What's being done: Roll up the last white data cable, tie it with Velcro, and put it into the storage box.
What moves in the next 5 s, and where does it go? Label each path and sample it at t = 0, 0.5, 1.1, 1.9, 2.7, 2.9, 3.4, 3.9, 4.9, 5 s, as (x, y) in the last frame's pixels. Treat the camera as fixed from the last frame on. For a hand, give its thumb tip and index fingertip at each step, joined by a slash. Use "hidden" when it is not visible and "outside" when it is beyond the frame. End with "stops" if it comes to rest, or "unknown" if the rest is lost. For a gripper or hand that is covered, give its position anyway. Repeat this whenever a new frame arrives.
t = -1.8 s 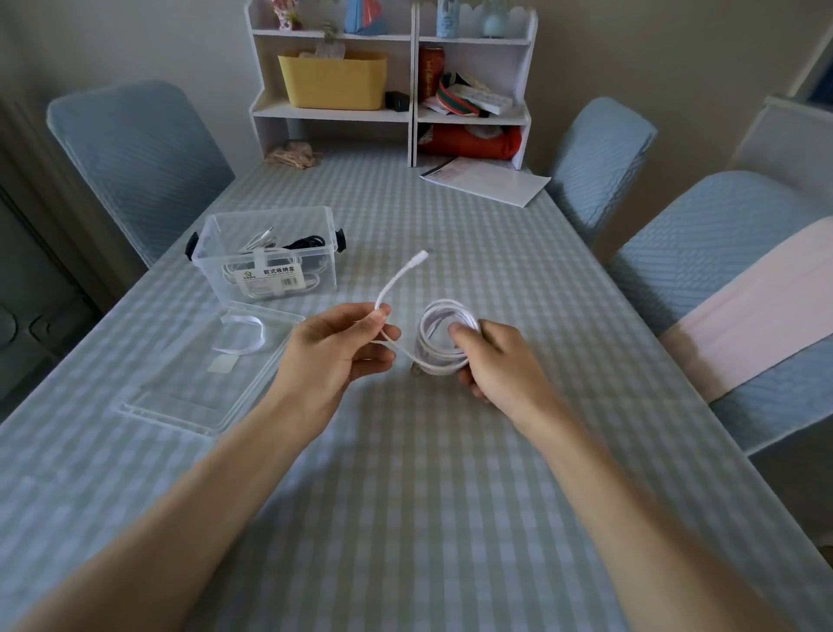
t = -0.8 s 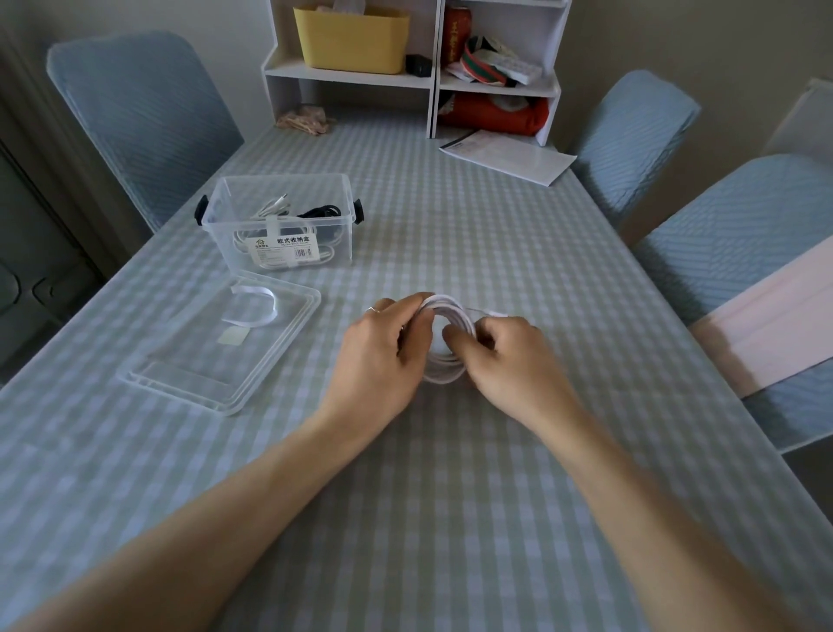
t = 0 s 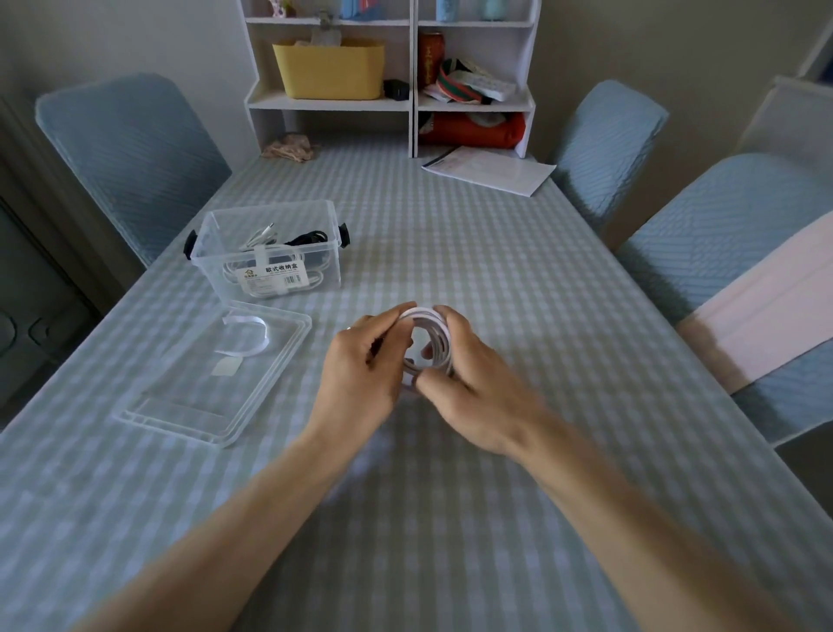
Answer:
white data cable: (424, 344) (430, 361) (419, 347) (404, 383) (412, 375) (408, 392) (393, 382) (426, 385) (411, 388) (407, 394)
left hand: (401, 321)/(424, 306) (414, 352)/(429, 345) (416, 335)/(410, 347) (402, 374)/(394, 394) (418, 392)/(409, 344) (390, 385)/(393, 353) (371, 389)/(369, 387) (358, 421)/(386, 382) (364, 425)/(372, 395) (354, 431)/(364, 405)
right hand: (411, 373)/(421, 307) (417, 396)/(425, 339) (425, 394)/(425, 299) (436, 400)/(420, 362) (426, 362)/(422, 342) (427, 396)/(419, 363) (424, 371)/(420, 367) (417, 404)/(431, 384) (411, 392)/(427, 400) (406, 395)/(424, 404)

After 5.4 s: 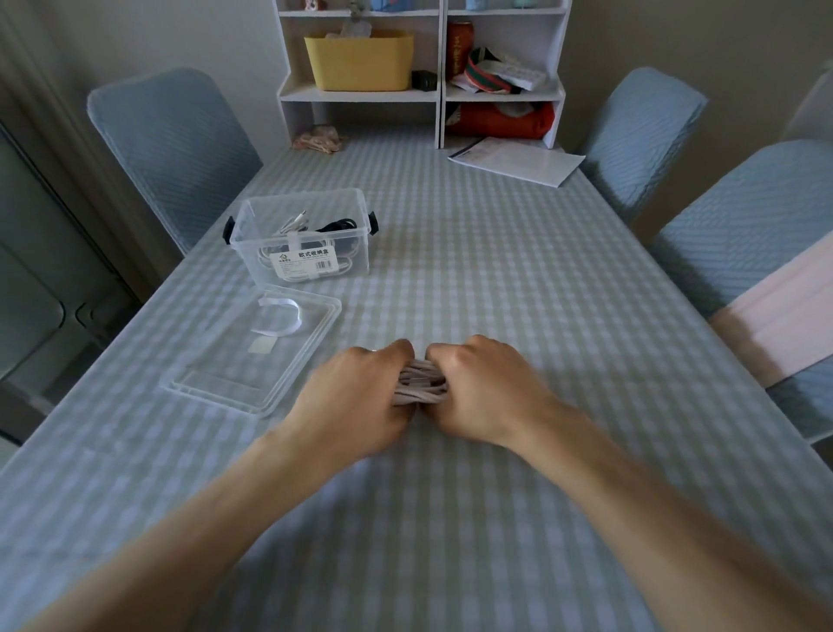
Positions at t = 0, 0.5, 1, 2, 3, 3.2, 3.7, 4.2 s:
white data cable: (420, 382) (364, 376) (294, 385) (211, 365) (427, 364) stops
white Velcro strap: (298, 315) (298, 315) (298, 315) (288, 307) (469, 349) (473, 388) (481, 341) (496, 354)
left hand: (411, 391)/(400, 377) (350, 335)/(350, 372) (280, 401)/(282, 340) (191, 384)/(172, 375) (402, 381)/(403, 360) (404, 381)/(403, 361) (404, 383)/(401, 369) (399, 389)/(396, 372)
right hand: (427, 386)/(443, 382) (366, 380)/(381, 366) (305, 385)/(320, 386) (281, 324)/(275, 326) (480, 385)/(465, 365) (476, 395)/(470, 365) (474, 354)/(461, 350) (490, 330)/(534, 250)

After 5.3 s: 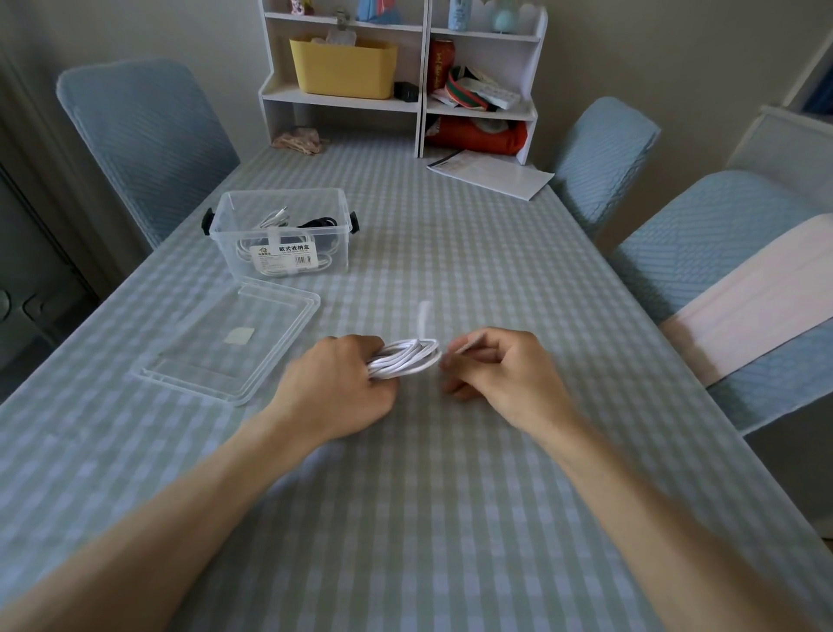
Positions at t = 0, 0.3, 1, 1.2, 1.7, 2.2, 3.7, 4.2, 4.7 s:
white data cable: (397, 360) (379, 349) (365, 340) (364, 340) (356, 333) (360, 340) (410, 353) (420, 357) (428, 357)
white Velcro strap: (426, 328) (410, 371) (422, 344) (413, 340) (403, 361) (426, 344) (443, 368) (443, 366) (417, 383)
left hand: (381, 376)/(367, 382) (363, 364)/(354, 367) (348, 357)/(344, 364) (347, 357)/(341, 363) (342, 351)/(333, 357) (343, 356)/(335, 360) (385, 352)/(381, 345) (396, 351)/(388, 339) (400, 352)/(389, 341)
right hand: (444, 359)/(447, 358) (443, 386)/(420, 363) (425, 361)/(422, 373) (435, 341)/(429, 345) (402, 346)/(398, 344) (409, 357)/(415, 345) (441, 388)/(422, 348) (435, 362)/(430, 334) (416, 393)/(409, 356)

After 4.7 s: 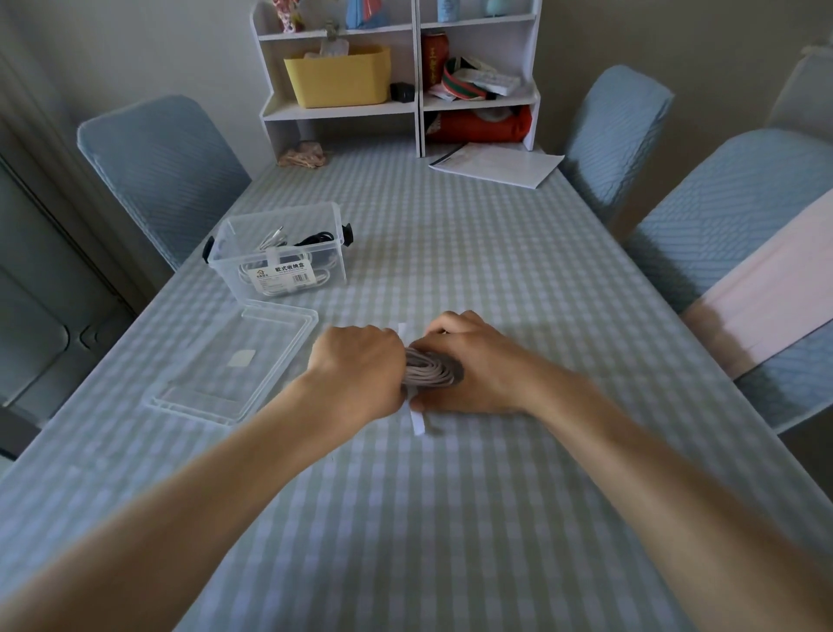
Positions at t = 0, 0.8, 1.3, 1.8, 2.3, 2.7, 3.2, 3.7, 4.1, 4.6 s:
white data cable: (423, 367) (399, 382) (403, 377) (396, 374) (401, 376) (401, 376) (404, 375) (400, 379) stops
white Velcro strap: (411, 395) (405, 361) (405, 361) (399, 354) (400, 347) (403, 351) (407, 345) (400, 367) (400, 376) (399, 379)
left hand: (394, 364)/(382, 354) (396, 405)/(405, 372) (386, 392)/(403, 370) (387, 393)/(406, 378) (403, 378)/(402, 375) (405, 380)/(392, 364) (401, 380)/(406, 375) (402, 384)/(412, 380) (398, 392)/(408, 390) (394, 396)/(408, 385)
right hand: (409, 406)/(402, 368) (417, 388)/(399, 370) (418, 389)/(396, 367) (400, 381)/(397, 379) (393, 365)/(403, 359) (391, 347)/(395, 339) (404, 341)/(403, 345) (406, 370)/(397, 367) (406, 383)/(395, 384) (399, 389)/(393, 389)

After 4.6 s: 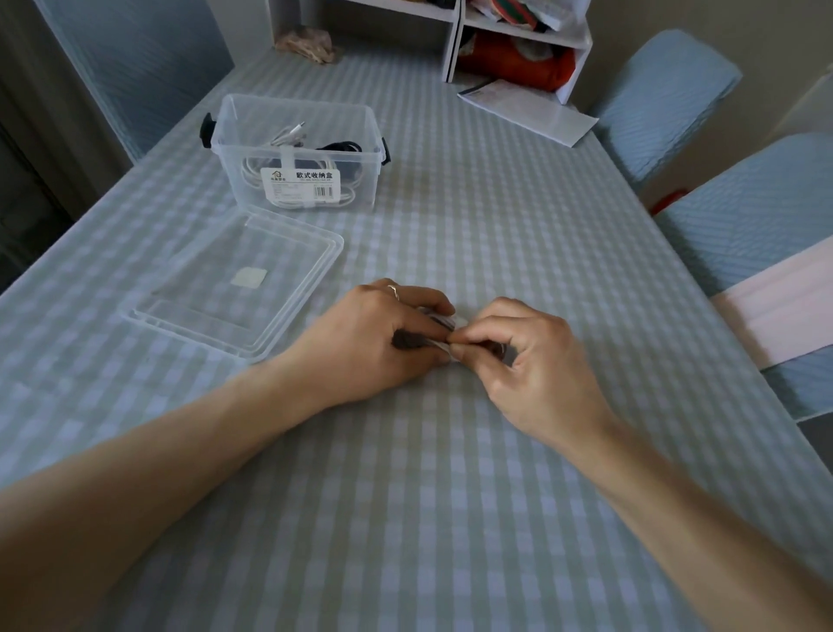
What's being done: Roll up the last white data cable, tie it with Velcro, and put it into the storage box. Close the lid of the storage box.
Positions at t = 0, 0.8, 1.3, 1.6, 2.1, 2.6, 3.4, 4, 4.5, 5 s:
white data cable: (449, 336) (456, 340) (465, 344) (469, 344) (478, 346) (481, 338) (482, 336) (392, 231) (320, 87) (406, 254)
white Velcro strap: (454, 332) (461, 335) (463, 337) (463, 340) (468, 332) (468, 327) (472, 331) (390, 233) (329, 115) (320, 145)
left hand: (450, 351)/(462, 341) (445, 361)/(452, 339) (454, 347)/(462, 344) (454, 342)/(473, 340) (467, 333)/(480, 332) (458, 331)/(454, 338) (452, 301)/(448, 283) (339, 215)/(358, 219) (279, 104)/(284, 101) (271, 119)/(282, 123)
right hand: (452, 344)/(447, 343) (470, 360)/(451, 334) (478, 336)/(470, 324) (471, 335)/(472, 319) (475, 332)/(478, 318) (488, 321)/(487, 309) (486, 319)/(484, 307) (416, 233)/(405, 223) (394, 154)/(387, 164) (401, 180)/(395, 178)

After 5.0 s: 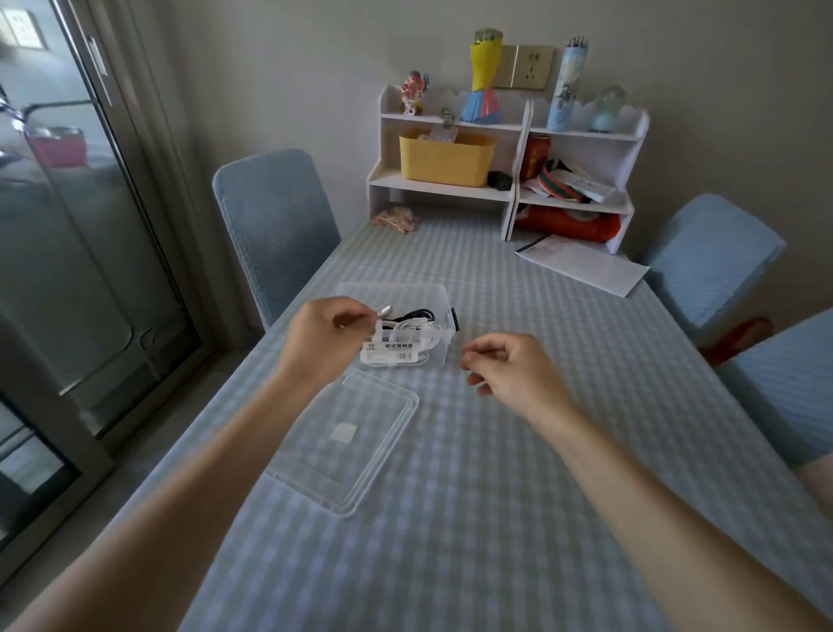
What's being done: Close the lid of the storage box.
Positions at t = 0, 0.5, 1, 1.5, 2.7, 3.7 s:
clear plastic lid: (342, 439) (334, 454) (331, 452) (449, 476) (488, 427) (481, 448)
clear storage box with black latches: (394, 324) (393, 329) (469, 357) (468, 420) stops
left hand: (372, 318)/(379, 320) (356, 431)/(296, 411) (317, 361)/(309, 345) (411, 368)/(437, 358) (423, 401)/(417, 377) (420, 405)/(403, 372)
right hand: (466, 355)/(461, 357) (411, 352)/(401, 336) (489, 378)/(475, 376) (512, 439)/(495, 430) (536, 401)/(531, 414) (544, 407)/(542, 386)

